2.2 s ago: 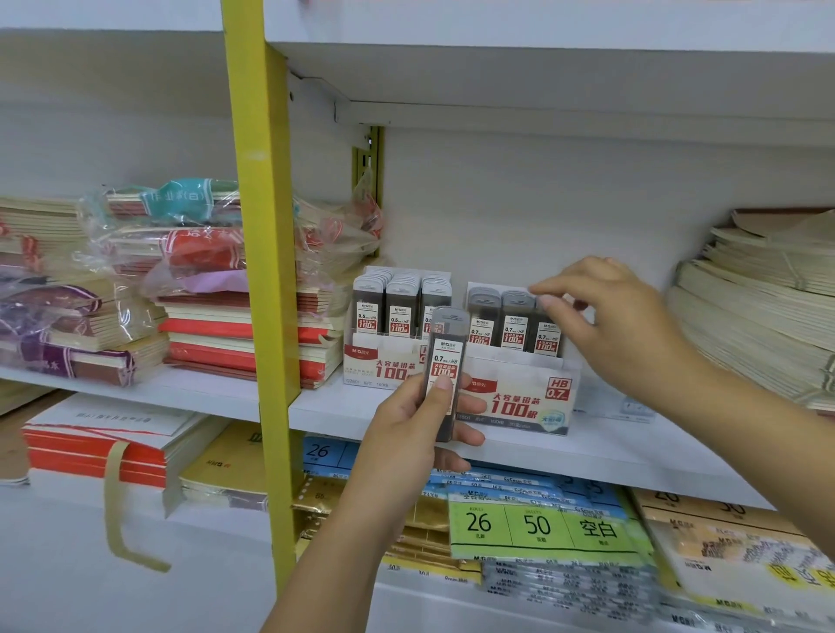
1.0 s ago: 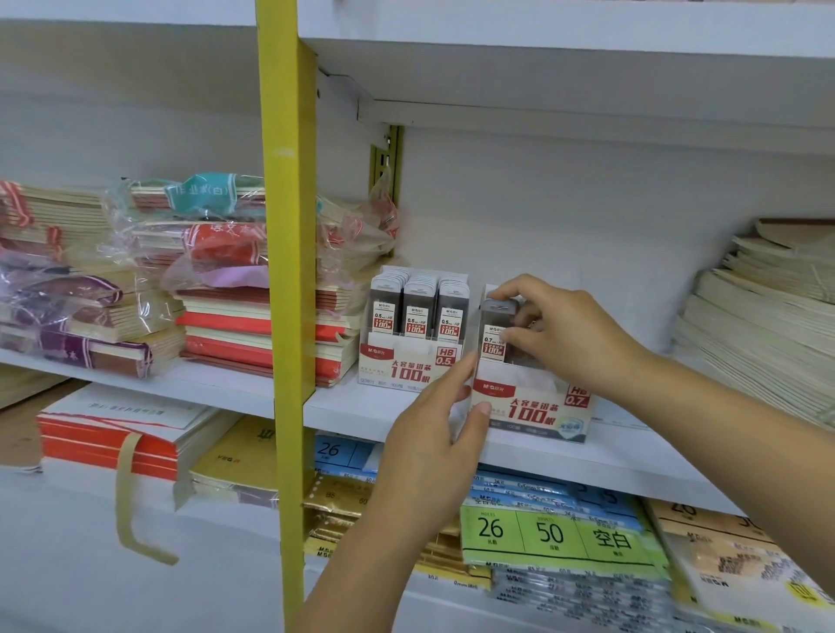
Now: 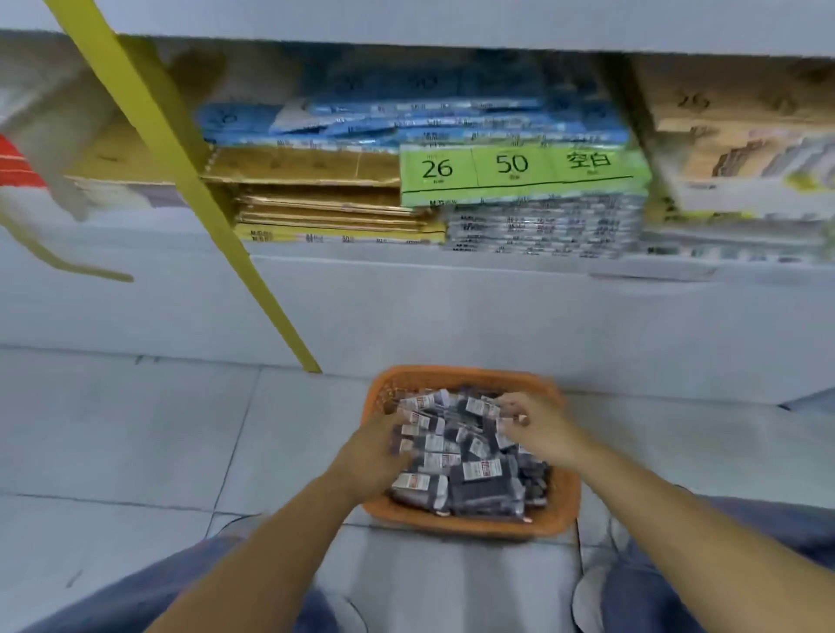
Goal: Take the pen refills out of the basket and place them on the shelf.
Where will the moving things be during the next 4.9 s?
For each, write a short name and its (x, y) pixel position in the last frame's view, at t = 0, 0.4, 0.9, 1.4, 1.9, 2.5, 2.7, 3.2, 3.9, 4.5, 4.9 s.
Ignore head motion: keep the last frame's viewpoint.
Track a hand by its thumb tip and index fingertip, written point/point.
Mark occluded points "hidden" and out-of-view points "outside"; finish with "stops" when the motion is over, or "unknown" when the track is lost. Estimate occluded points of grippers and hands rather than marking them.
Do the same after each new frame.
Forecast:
gray-capped lead refill case: hidden hidden hidden hidden hidden hidden (498, 455) (512, 417) (491, 204) (509, 124) (513, 76)
gray-capped lead refill case: hidden hidden hidden (483, 485) (485, 471) (493, 445) (502, 430) (511, 356) (440, 167) (396, 93) (394, 94)
white-capped lead refill case: hidden hidden hidden hidden hidden hidden hidden hidden (398, 146) (348, 96) (343, 98)
left hand: (412, 452)/(408, 415) (429, 501)/(421, 465) (426, 496)/(422, 466) (432, 496)/(429, 471) (422, 460)/(420, 463) (434, 436)/(439, 427) (436, 415)/(445, 410) (487, 384)/(484, 360) (476, 189)/(468, 161) (457, 127)/(426, 97) (449, 129)/(427, 103)
right hand: (494, 427)/(493, 405) (482, 490)/(489, 458) (480, 500)/(482, 468) (484, 493)/(481, 459) (490, 492)/(491, 458) (501, 461)/(495, 430) (509, 444)/(504, 413) (518, 375)/(518, 339) (465, 133)/(487, 43) (527, 1)/(533, 6) outside

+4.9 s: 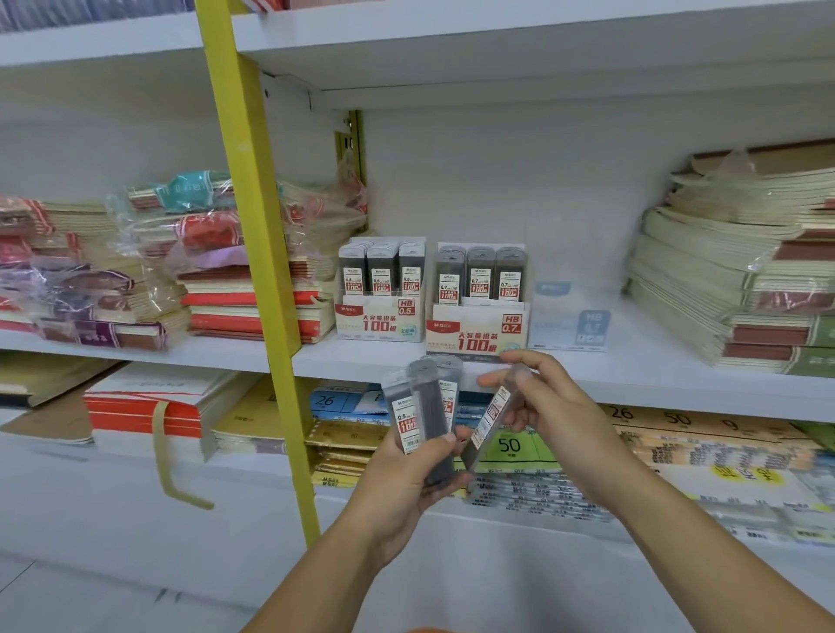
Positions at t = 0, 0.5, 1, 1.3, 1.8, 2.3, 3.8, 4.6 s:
gray-capped lead refill case: (493, 416) (493, 409) (455, 246) (448, 285) hidden hidden hidden hidden
gray-capped lead refill case: (432, 415) (440, 402) (380, 319) (385, 324) (394, 330) (406, 318) (441, 281) (432, 293)
gray-capped lead refill case: hidden hidden hidden hidden hidden hidden (395, 320) (442, 246)
white-capped lead refill case: (404, 416) (408, 410) (353, 327) (361, 331) (364, 334) (374, 336) (358, 341) (353, 342)
left hand: (461, 439)/(450, 416) (461, 433)/(442, 405) (408, 338)/(395, 323) (412, 342)/(405, 330) (421, 349)/(409, 336) (403, 336)/(406, 324) (394, 341)/(385, 324) (385, 340)/(376, 324)
right hand: (511, 367)/(494, 355) (510, 364)/(499, 346) (467, 221)/(458, 209) (452, 258)/(441, 248) (410, 275)/(408, 253) (418, 297)/(412, 270) (447, 262)/(437, 243) (454, 229)/(448, 211)

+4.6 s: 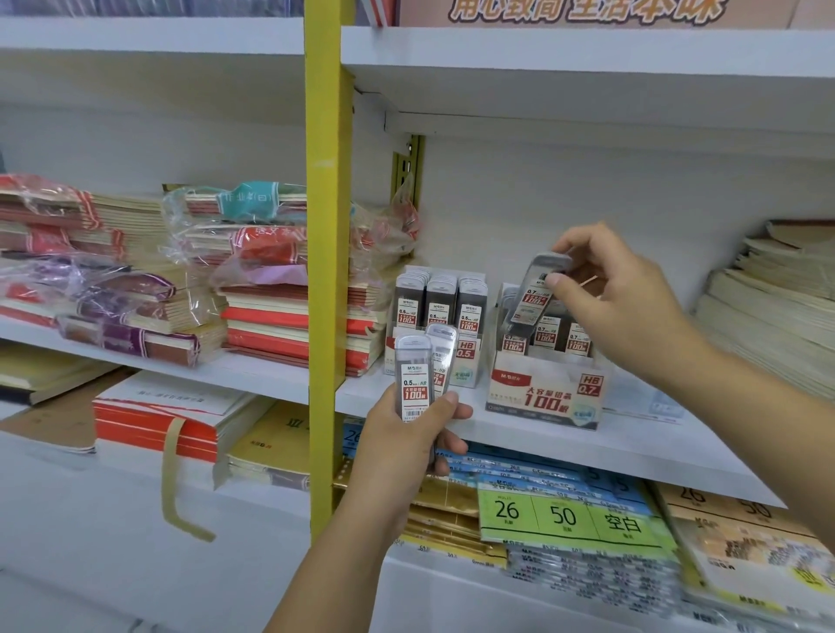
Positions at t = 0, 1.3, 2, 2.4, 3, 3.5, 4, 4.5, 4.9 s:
gray-capped lead refill case: (535, 295) (512, 335) stops
gray-capped lead refill case: (440, 360) (441, 365) (515, 374) (593, 283) (548, 333) (546, 338) stops
white-capped lead refill case: (414, 385) (413, 388) (458, 395) (438, 379) (473, 385) (501, 386) (461, 278) (469, 314) (469, 315)
white-capped lead refill case: hidden hidden hidden hidden (452, 370) (476, 377) (376, 370) (368, 366) (417, 363)
left hand: (450, 387)/(439, 367) (448, 390)/(436, 369) (504, 402)/(503, 383) (459, 375)/(465, 388) (481, 387)/(483, 374) (505, 390)/(506, 381) (378, 365)/(394, 361) (372, 363)/(386, 357) (417, 366)/(440, 369)
right hand: (546, 276)/(548, 257) (532, 353)/(521, 370) (523, 337)/(519, 324) (603, 250)/(617, 231) (549, 309)/(546, 281) (498, 365)/(504, 334) (462, 256)/(460, 244) (461, 286)/(465, 276) (452, 316)/(436, 304)

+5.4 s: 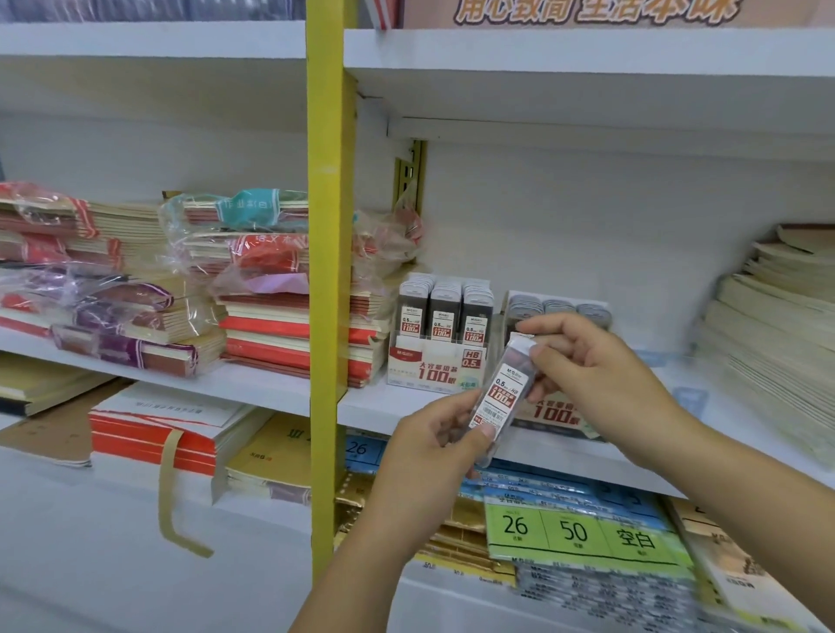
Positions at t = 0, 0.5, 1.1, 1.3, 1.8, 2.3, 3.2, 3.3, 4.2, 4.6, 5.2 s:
white-capped lead refill case: (501, 398) (508, 284) (475, 322) stops
left hand: (490, 416)/(501, 387) (462, 377)/(449, 326) (448, 384)/(431, 327) (449, 387)/(437, 333) outside outside outside outside outside outside outside
right hand: (530, 344)/(512, 331) (524, 260)/(532, 244) (477, 288)/(479, 282) (486, 280)/(473, 264) outside outside outside outside outside outside outside/(632, 625)

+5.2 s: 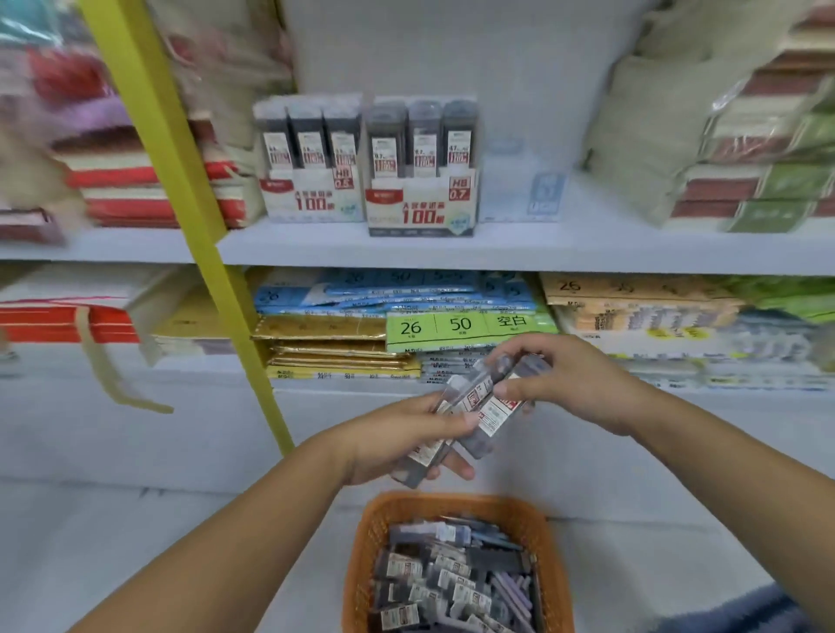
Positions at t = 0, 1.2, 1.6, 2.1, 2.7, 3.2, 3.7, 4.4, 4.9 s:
gray-capped lead refill case: (500, 407) (457, 253) (435, 100) (428, 151) (412, 146) (394, 141) hidden hidden hidden
white-capped lead refill case: hidden (412, 245) (342, 197) (351, 193) (380, 176) (299, 75) (262, 151) stops
gray-capped lead refill case: hidden (377, 247) (309, 199) (318, 198) (325, 196) (251, 201) (207, 210) (289, 204) (419, 109)
white-capped lead refill case: hidden (362, 280) (300, 232) (310, 229) (318, 230) (242, 233) (200, 240) (270, 243) (335, 254)
white-capped lead refill case: hidden hidden hidden hidden hidden hidden hidden (258, 174) (321, 176)
left hand: (479, 420)/(481, 416) (416, 267)/(415, 256) (349, 210)/(336, 194) (359, 206)/(344, 194) (353, 199)/(359, 193) (272, 202)/(271, 196) (230, 211)/(218, 201) (282, 207)/(301, 210) (334, 214)/(348, 209)
right hand: (492, 391)/(483, 367) (473, 206)/(464, 180) (430, 62)/(434, 22) (425, 107)/(422, 94) (386, 149)/(386, 106) (309, 62)/(307, 23) (262, 128)/(258, 103) (279, 160)/(268, 136) (417, 75)/(402, 45)

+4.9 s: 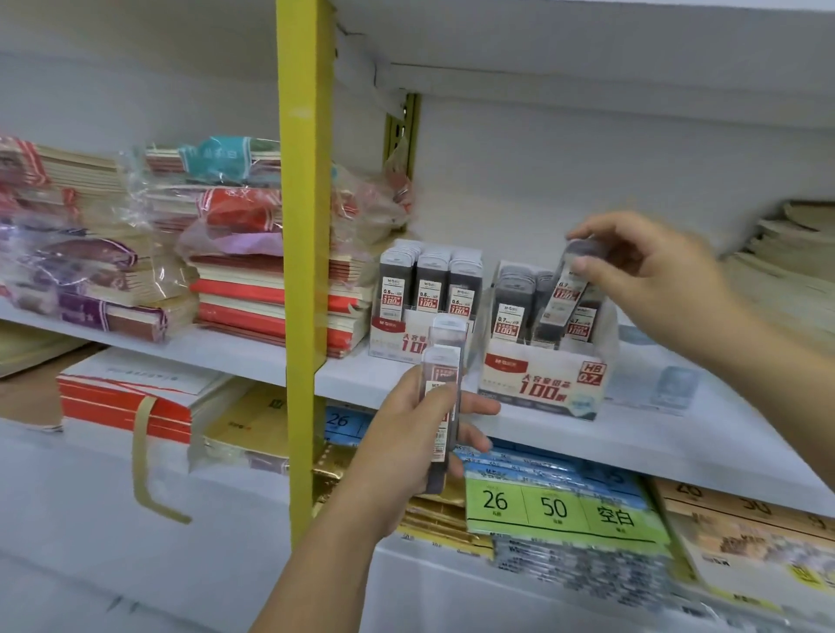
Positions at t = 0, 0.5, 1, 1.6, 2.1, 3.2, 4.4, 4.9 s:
gray-capped lead refill case: (566, 292) (549, 319) hidden hidden hidden hidden (553, 347) hidden
white-capped lead refill case: (440, 411) (450, 410) (487, 393) (501, 330) (402, 277) (394, 299) (394, 299) hidden
white-capped lead refill case: (447, 334) (448, 339) (462, 368) (431, 366) (332, 353) (435, 270) (432, 317) hidden
left hand: (454, 375)/(468, 372) (471, 385)/(476, 368) (499, 395)/(497, 372) (453, 368)/(455, 350) (329, 347)/(339, 338) (388, 362)/(384, 345) (457, 567)/(461, 517) outside
right hand: (569, 262)/(563, 237) (555, 296)/(553, 276) (518, 348)/(515, 342) (526, 302)/(532, 273) (398, 250)/(393, 229) (446, 239)/(440, 211) (492, 518)/(470, 511) outside

